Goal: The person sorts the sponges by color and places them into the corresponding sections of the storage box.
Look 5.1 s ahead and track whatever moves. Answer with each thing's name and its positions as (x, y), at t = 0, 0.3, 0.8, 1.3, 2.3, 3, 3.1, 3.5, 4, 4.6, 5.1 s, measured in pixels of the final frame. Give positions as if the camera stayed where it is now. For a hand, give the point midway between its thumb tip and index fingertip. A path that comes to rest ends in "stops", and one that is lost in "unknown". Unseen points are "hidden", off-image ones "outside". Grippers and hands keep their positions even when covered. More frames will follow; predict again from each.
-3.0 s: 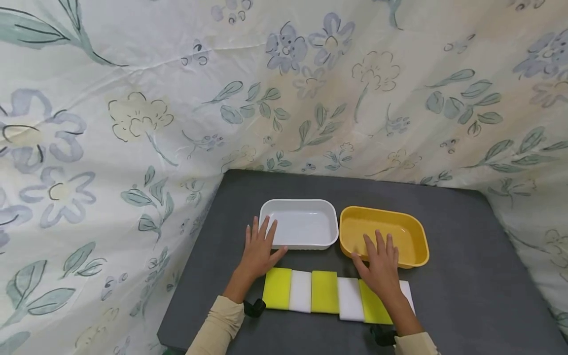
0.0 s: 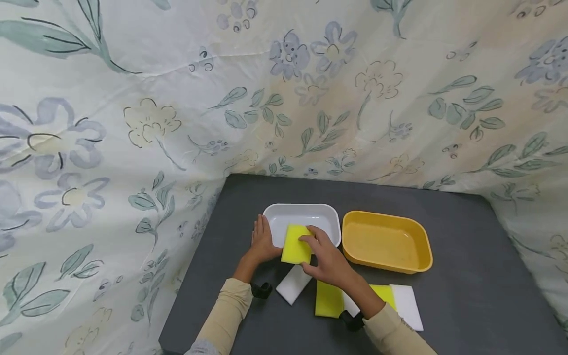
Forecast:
yellow sponge: (297, 245) (308, 232) (312, 236) (303, 237) (280, 235) stops
yellow sponge: (328, 299) (328, 299) (328, 299) (328, 299) (328, 299) (328, 299) (328, 299) (328, 299) (334, 305) (330, 297) (323, 254)
right hand: (303, 253) (313, 240) (316, 243) (307, 244) (285, 243) (312, 259) (318, 272) (334, 305) (334, 308) (330, 299) (326, 257)

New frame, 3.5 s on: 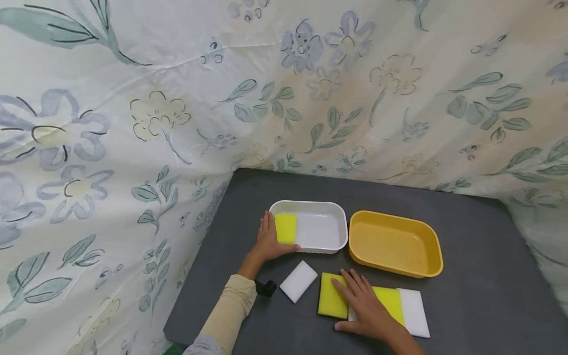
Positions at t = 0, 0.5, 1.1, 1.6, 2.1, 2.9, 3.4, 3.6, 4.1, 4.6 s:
yellow sponge: (332, 296) (332, 298) (329, 290) (325, 247) (323, 233) (307, 232) stops
right hand: (334, 302) (334, 305) (330, 295) (328, 253) (327, 240) (312, 240) (306, 239) (309, 237) (340, 271) (373, 317)

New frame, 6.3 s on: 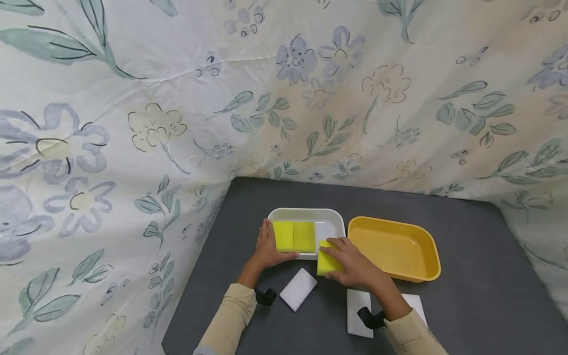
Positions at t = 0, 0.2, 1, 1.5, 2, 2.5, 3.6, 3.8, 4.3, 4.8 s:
yellow sponge: (330, 258) (326, 250) (327, 239) stops
white sponge: (298, 289) (298, 289) (298, 289) (298, 289) (298, 289) (298, 289) (304, 290) (307, 291) (347, 271) (365, 257)
right hand: (325, 263) (324, 255) (328, 246) (330, 248) (394, 247) (443, 264) stops

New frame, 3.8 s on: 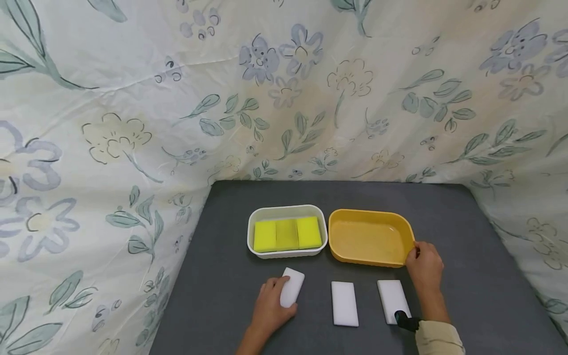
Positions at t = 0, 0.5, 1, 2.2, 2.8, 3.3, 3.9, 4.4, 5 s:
white sponge: (291, 287) (328, 263) (345, 248) (346, 243) (345, 238) (340, 240) stops
white sponge: (344, 304) (344, 304) (344, 304) (344, 304) (344, 304) (344, 304) (344, 304) (342, 306) (361, 297)
left hand: (294, 292) (333, 270) (351, 261) (351, 252) (360, 256) (354, 258) (358, 289) (348, 315) (368, 307)

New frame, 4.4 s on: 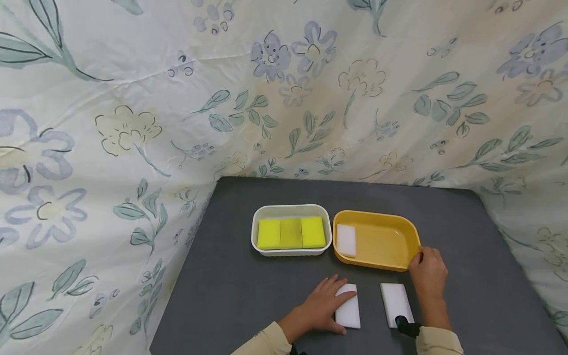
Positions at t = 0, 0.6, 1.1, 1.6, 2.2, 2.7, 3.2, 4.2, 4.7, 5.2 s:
white sponge: (347, 306) (367, 298) (380, 277) (385, 262) (378, 252) (378, 252) (369, 241) (366, 241) stops
left hand: (354, 314) (374, 307) (387, 285) (391, 266) (384, 259) (386, 259) (381, 256) (383, 265) (384, 267) (393, 312)

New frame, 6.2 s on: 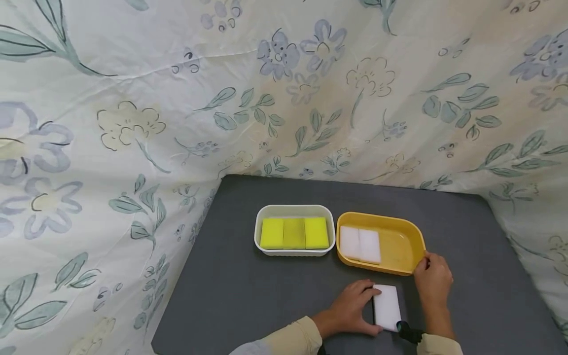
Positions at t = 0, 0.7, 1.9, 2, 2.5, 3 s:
white sponge: (387, 308) (390, 284) (400, 263) (399, 261) (399, 254) (396, 252)
left hand: (385, 312) (384, 288) (395, 264) (394, 263) (394, 258) (393, 264)

